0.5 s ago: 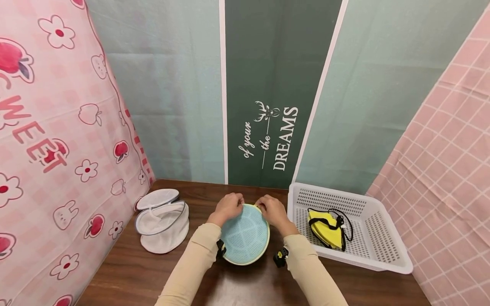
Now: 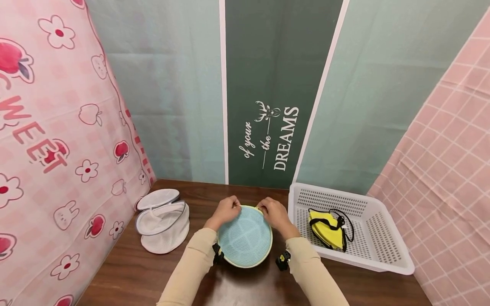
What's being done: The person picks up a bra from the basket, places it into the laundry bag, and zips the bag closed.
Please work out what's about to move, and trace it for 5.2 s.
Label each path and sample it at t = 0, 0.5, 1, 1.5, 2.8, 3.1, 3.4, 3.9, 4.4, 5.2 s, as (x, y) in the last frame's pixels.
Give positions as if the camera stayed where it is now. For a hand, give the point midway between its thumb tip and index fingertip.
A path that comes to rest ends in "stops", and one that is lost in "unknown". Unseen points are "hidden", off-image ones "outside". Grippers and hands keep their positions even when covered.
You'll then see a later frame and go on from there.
blue mesh laundry bag with yellow trim: (245, 237) (240, 231) (238, 227) (239, 225) (239, 226) (240, 228) (240, 229) (240, 230) (243, 232) (242, 229)
left hand: (243, 209) (228, 206) (219, 206) (219, 207) (242, 199) (255, 203) (255, 207) (252, 207) (250, 206) (234, 202)

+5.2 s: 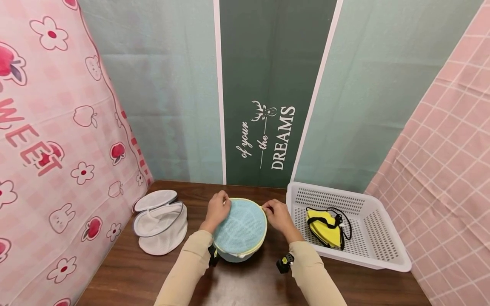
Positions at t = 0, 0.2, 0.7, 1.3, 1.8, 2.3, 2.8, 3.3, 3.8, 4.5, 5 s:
left hand: (231, 202) (225, 201) (217, 205) (221, 209) (224, 206) (239, 201) (255, 200) (256, 204) (254, 204) (245, 199) (239, 199)

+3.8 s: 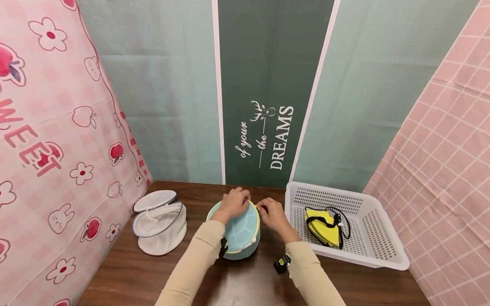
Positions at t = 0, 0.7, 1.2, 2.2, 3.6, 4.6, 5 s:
left hand: (253, 203) (244, 199) (238, 199) (225, 199) (226, 207) (207, 210) (194, 212)
right hand: (263, 210) (263, 210) (265, 211) (268, 212) (276, 218) (296, 215) (304, 216)

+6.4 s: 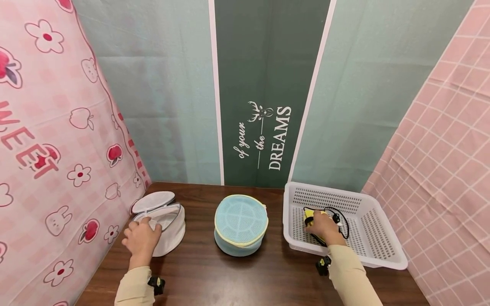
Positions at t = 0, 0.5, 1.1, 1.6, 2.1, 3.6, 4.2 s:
white mesh laundry bag with gray trim: (161, 224) (160, 225) (161, 226) (162, 226) (164, 226) (175, 227) (176, 227)
yellow bra with black straps: (322, 224) (322, 223) (321, 221) (319, 220) (318, 219) (310, 204) (304, 197)
left hand: (154, 225) (143, 232) (146, 235) (149, 234) (155, 232) (161, 233) (162, 232)
right hand: (317, 226) (319, 228) (320, 230) (323, 230) (326, 229) (328, 212) (320, 208)

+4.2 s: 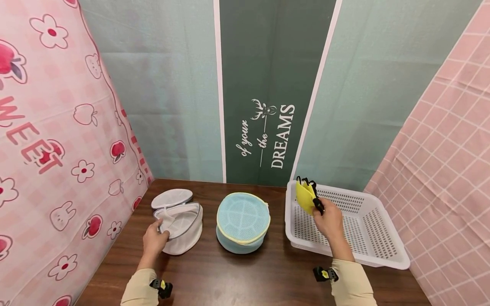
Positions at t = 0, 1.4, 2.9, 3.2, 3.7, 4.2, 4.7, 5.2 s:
white mesh laundry bag with gray trim: (178, 224) (184, 222) (188, 223) (188, 223) (189, 225) (189, 227) stops
yellow bra with black straps: (307, 196) (263, 187) (212, 199) (206, 201) (200, 203) (195, 207) (194, 214) (189, 209)
left hand: (165, 228) (169, 225) (172, 225) (173, 223) (173, 219) stops
right hand: (323, 207) (280, 199) (232, 203) (225, 205) (220, 205) (215, 209) (211, 210) (204, 207)

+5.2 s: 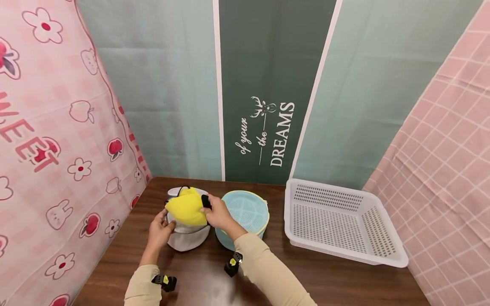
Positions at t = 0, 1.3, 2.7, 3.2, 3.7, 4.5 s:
yellow bra with black straps: (188, 207) (190, 219) (185, 214) (186, 216) (186, 217) (185, 222)
right hand: (203, 206) (195, 220) (191, 227) (189, 235) (190, 233) (196, 225)

